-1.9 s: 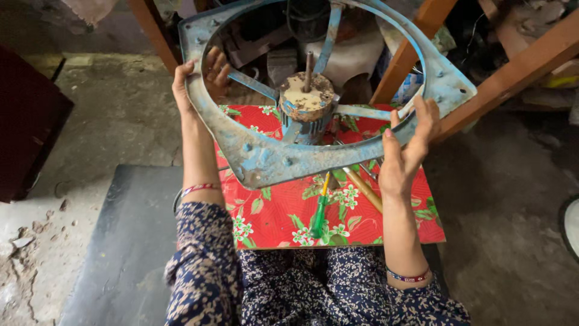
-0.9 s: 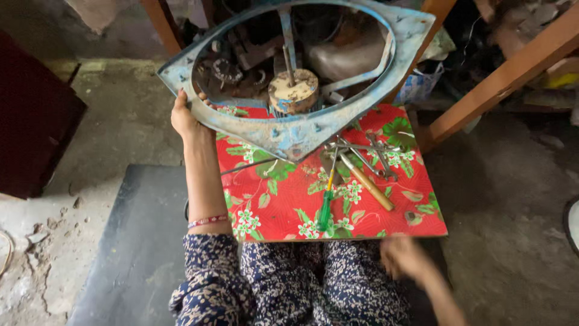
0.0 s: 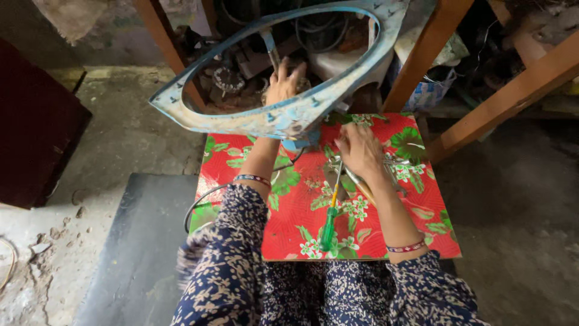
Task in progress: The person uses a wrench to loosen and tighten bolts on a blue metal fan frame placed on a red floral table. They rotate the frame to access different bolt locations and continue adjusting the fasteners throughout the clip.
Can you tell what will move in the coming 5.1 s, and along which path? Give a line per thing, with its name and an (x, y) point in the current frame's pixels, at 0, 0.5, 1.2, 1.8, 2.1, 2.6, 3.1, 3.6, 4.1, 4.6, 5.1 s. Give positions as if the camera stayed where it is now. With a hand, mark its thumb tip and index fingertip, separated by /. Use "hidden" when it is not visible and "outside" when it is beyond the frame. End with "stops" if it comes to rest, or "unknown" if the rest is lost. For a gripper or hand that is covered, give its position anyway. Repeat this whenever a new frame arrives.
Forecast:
silver ring wrench: (389, 163) (373, 156) (342, 148) (345, 123) (347, 111) (334, 143) (327, 149) (340, 141) (344, 115) (345, 119) (325, 154)
right hand: (341, 140)/(347, 133) (352, 160)/(353, 157) (311, 137)/(313, 130) (311, 125)/(312, 122) (308, 123)/(309, 122) (307, 129)/(312, 135) (309, 131)/(313, 138) (312, 132)/(317, 136) (318, 125)/(318, 128) (318, 127)/(313, 126) (310, 141)/(318, 145)

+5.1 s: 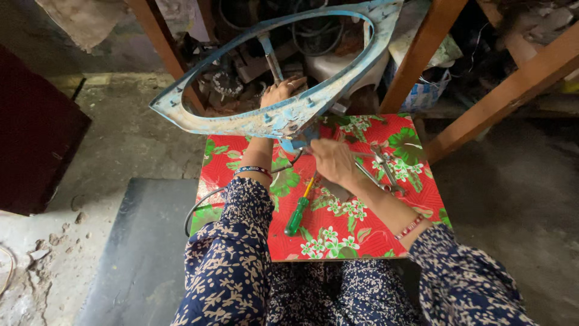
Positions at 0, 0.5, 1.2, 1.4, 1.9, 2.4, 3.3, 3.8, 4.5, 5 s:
silver ring wrench: (333, 159) (353, 122) (347, 130) (324, 156) (349, 142) (354, 111) (348, 137) (353, 103) (330, 154) (347, 147)
right hand: (312, 147)/(320, 151) (312, 133)/(316, 135) (311, 131)/(316, 135) (306, 138)/(311, 144) (314, 138)/(325, 141) (318, 130)/(315, 130) (312, 133)/(322, 136) (312, 124)/(310, 119) (306, 134)/(313, 143) (313, 140)/(323, 144)

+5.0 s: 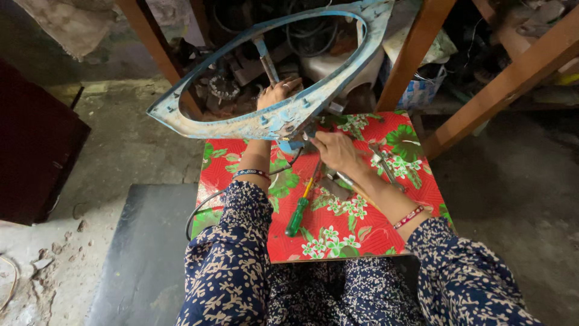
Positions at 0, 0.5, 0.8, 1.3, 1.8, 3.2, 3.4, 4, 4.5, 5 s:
silver ring wrench: (345, 147) (352, 111) (353, 109) (326, 157) (343, 141) (334, 165) (343, 141) (351, 110) (325, 158) (342, 151)
right hand: (310, 140)/(321, 144) (311, 130)/(310, 125) (312, 130)/(309, 123) (306, 139)/(310, 144) (309, 136)/(320, 139) (311, 149)/(320, 155) (309, 134)/(320, 138) (303, 128)/(307, 122) (308, 139)/(306, 141) (314, 141)/(323, 148)

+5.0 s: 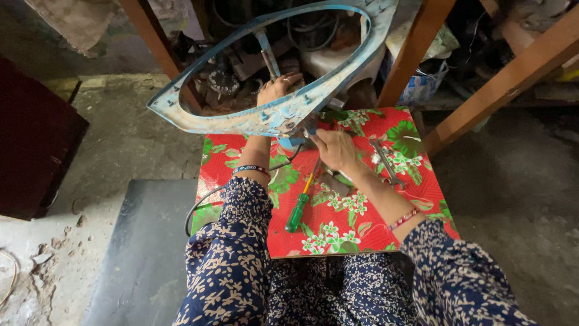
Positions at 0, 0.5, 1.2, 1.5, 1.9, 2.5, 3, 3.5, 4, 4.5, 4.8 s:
silver ring wrench: (340, 148) (354, 113) (346, 143) (336, 152) (339, 154) (349, 121) (352, 107) (328, 155) (346, 141) (355, 105) (354, 108)
left hand: (299, 90)/(299, 75) (307, 93)/(303, 76) (309, 107)/(303, 78) (308, 109)/(302, 79) (305, 105)/(297, 79) (307, 107)/(298, 77) (309, 106)/(299, 75) stops
right hand: (312, 138)/(321, 145) (318, 123)/(314, 122) (316, 143)/(314, 130) (310, 147)/(314, 132) (311, 145)/(322, 148) (308, 131)/(305, 124) (306, 129)/(304, 121) (312, 144)/(315, 147) (314, 136)/(319, 139) (312, 127)/(310, 123) (311, 127)/(308, 124)

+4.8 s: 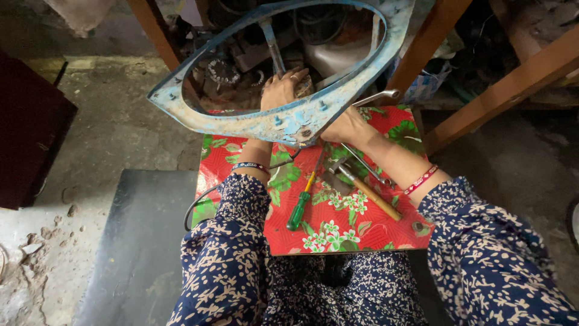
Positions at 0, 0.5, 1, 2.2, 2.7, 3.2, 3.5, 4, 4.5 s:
blue metal fan frame with motor: (288, 79) (289, 83) (293, 88) (301, 94) stops
silver ring wrench: (358, 103) (332, 150) hidden hidden hidden hidden hidden (349, 155) (363, 140)
left hand: (313, 96)/(306, 68) (315, 103)/(309, 73) (318, 109)/(314, 79) (335, 103)/(318, 90) (326, 77)/(304, 34) (316, 81)/(294, 43) (322, 82)/(295, 44) (317, 77)/(294, 39) (317, 78)/(296, 44)
right hand: (314, 122)/(311, 118) (307, 138)/(313, 129) (305, 149)/(308, 134) (303, 154)/(307, 137) (308, 153)/(309, 137) (309, 156)/(311, 141) (306, 150)/(312, 135) (317, 149)/(321, 133) (319, 147)/(319, 133)

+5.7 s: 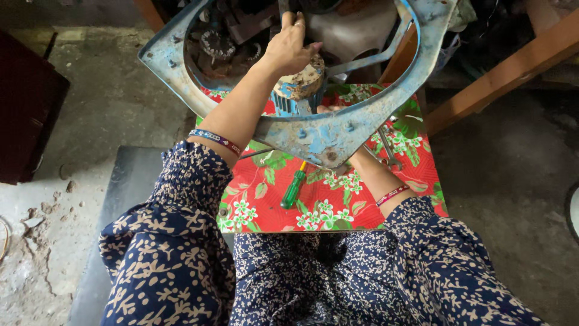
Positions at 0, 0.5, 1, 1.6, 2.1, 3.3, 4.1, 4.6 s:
blue metal fan frame with motor: (299, 74) (301, 76) (302, 75) (291, 61) (298, 69) (270, 76) (263, 97) (273, 82)
silver ring wrench: hidden hidden hidden (385, 136) (412, 147) stops
left hand: (319, 45)/(297, 12) (323, 44)/(299, 12) (325, 43)/(302, 10) (399, 96)/(365, 51) (318, 124)/(326, 78) (252, 106)/(236, 64) (248, 181)/(235, 139) (160, 122)/(150, 94)
right hand: (316, 120)/(326, 116) (313, 124)/(326, 121) (311, 125)/(324, 125) (340, 120)/(354, 127) (398, 98)/(399, 98) (268, 121)/(266, 115) (288, 56)/(283, 57) (322, 80)/(312, 87)

